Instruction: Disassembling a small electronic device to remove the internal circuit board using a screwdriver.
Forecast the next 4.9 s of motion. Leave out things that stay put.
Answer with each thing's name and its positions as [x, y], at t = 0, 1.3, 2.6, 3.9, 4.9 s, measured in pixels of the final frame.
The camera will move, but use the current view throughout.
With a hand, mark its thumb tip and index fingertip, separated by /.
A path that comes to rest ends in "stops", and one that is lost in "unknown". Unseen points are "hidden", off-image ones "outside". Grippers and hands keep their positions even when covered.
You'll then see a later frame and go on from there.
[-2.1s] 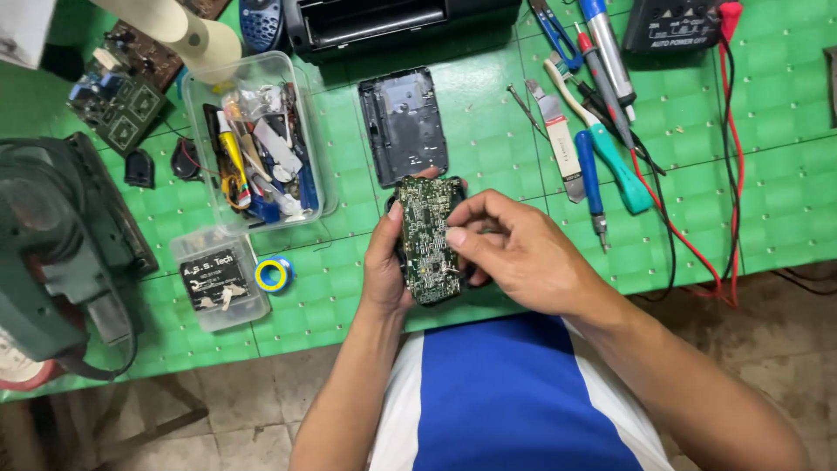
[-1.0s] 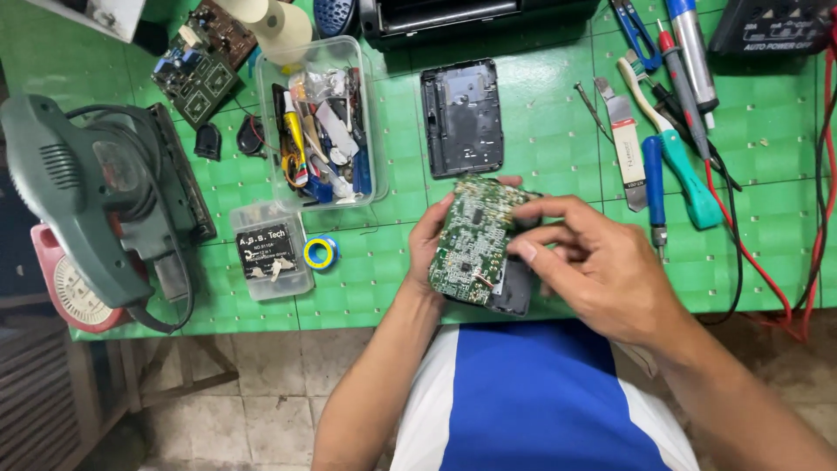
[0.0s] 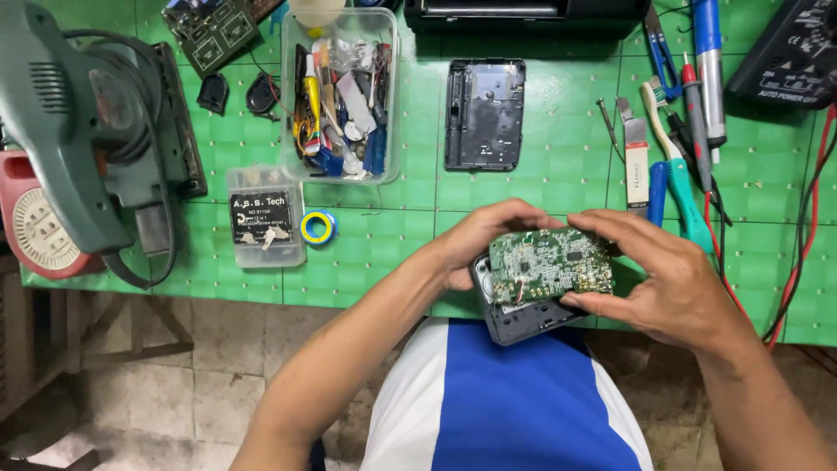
green circuit board: [551, 264] [573, 227] [576, 246] [578, 240] [578, 231]
black device body with white gears: [530, 301] [556, 284] [542, 287] stops
left hand: [540, 213]/[566, 229] [544, 286]/[519, 235] [525, 291]/[517, 238] [532, 286]/[494, 236] [528, 280]/[523, 239]
right hand: [569, 307]/[574, 219] [572, 266]/[617, 199] [567, 273]/[630, 226] [567, 269]/[632, 228] [568, 252]/[627, 216]

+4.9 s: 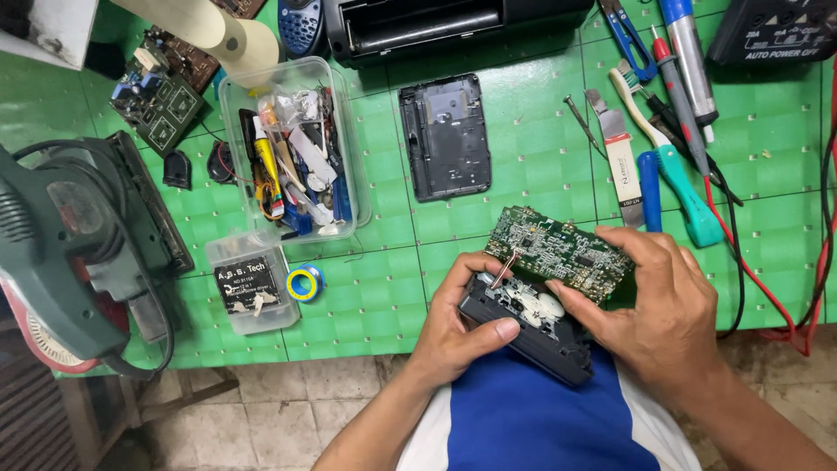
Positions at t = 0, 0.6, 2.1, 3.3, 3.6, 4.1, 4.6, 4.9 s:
green circuit board: [561, 254] [559, 252] [523, 252] [515, 255] stops
black device body with white gears: [528, 322] [527, 320] [519, 318] [511, 322] stops
left hand: [511, 324]/[503, 273] [516, 330]/[506, 272] [472, 270]/[485, 274] [473, 279]/[477, 280] stops
right hand: [556, 275]/[611, 232] [556, 274]/[611, 230] [522, 279]/[557, 219] [519, 283]/[549, 223] stops

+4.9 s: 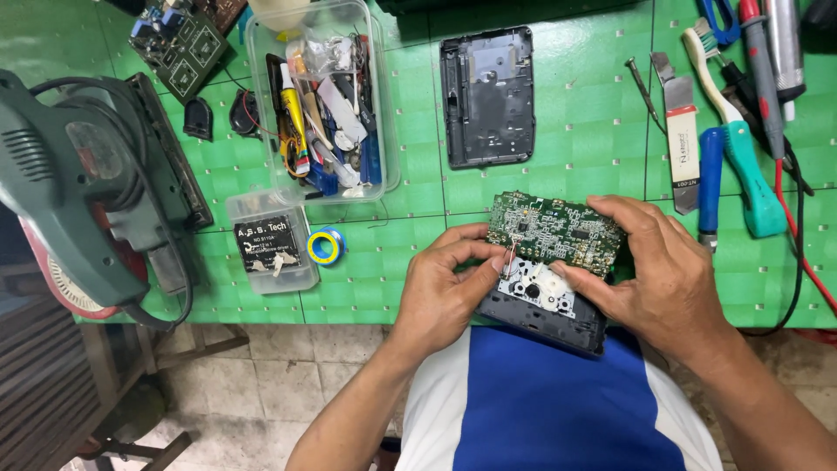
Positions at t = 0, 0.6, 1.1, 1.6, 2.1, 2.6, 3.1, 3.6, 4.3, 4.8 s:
left hand: [502, 260]/[510, 254] [507, 267]/[500, 263] [505, 268]/[511, 259] [508, 269]/[509, 261] [512, 258]/[509, 261] [510, 264]/[508, 267] [514, 252]/[512, 254] [515, 255]/[513, 261] [515, 246]/[513, 255] [513, 245]/[513, 259]
right hand: [553, 261]/[598, 201] [555, 268]/[600, 207] [559, 265]/[607, 208] [558, 266]/[607, 208] [558, 265]/[605, 210] [558, 267]/[605, 213] [561, 265]/[607, 216] [563, 265]/[607, 213] [561, 265]/[606, 215] [561, 266]/[601, 204]

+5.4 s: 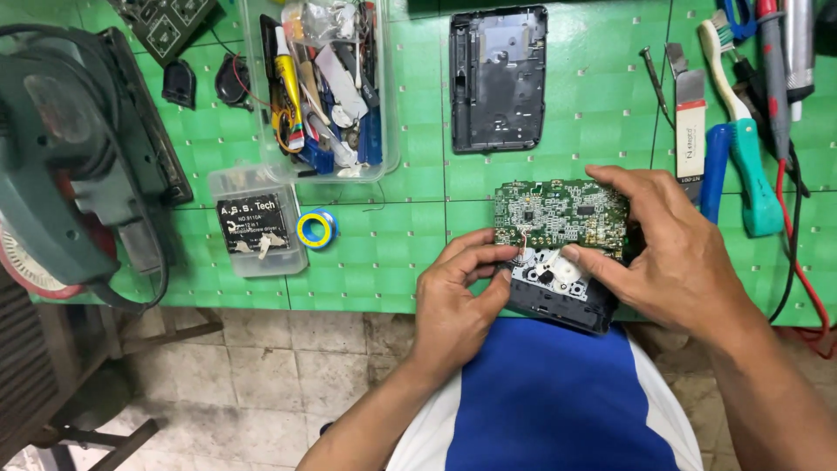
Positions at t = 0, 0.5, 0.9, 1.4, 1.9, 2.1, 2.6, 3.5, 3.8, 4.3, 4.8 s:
green circuit board: [560, 217] [562, 220] [557, 219] [557, 220] [546, 203] stops
black device body with white gears: [560, 285] [562, 285] [557, 285] [561, 284] [560, 261] [559, 261] [561, 259] [565, 261] [564, 261] [563, 260] [557, 266]
left hand: [505, 274]/[515, 251] [507, 279]/[492, 252] [507, 260]/[491, 213] [507, 259]/[499, 224] [504, 253]/[489, 226] [504, 251]/[489, 225] [505, 248]/[491, 221] [509, 181]/[505, 185] [509, 183]/[502, 193] [498, 180]/[500, 194] [494, 172]/[510, 174]
right hand: [571, 256]/[593, 170] [570, 257]/[595, 175] [579, 264]/[607, 171] [627, 301]/[641, 250] [628, 250]/[629, 207] [626, 250]/[629, 208] [631, 244]/[629, 206] [637, 244]/[633, 209] [632, 242]/[631, 205] [621, 224]/[628, 190] [617, 228]/[618, 194]

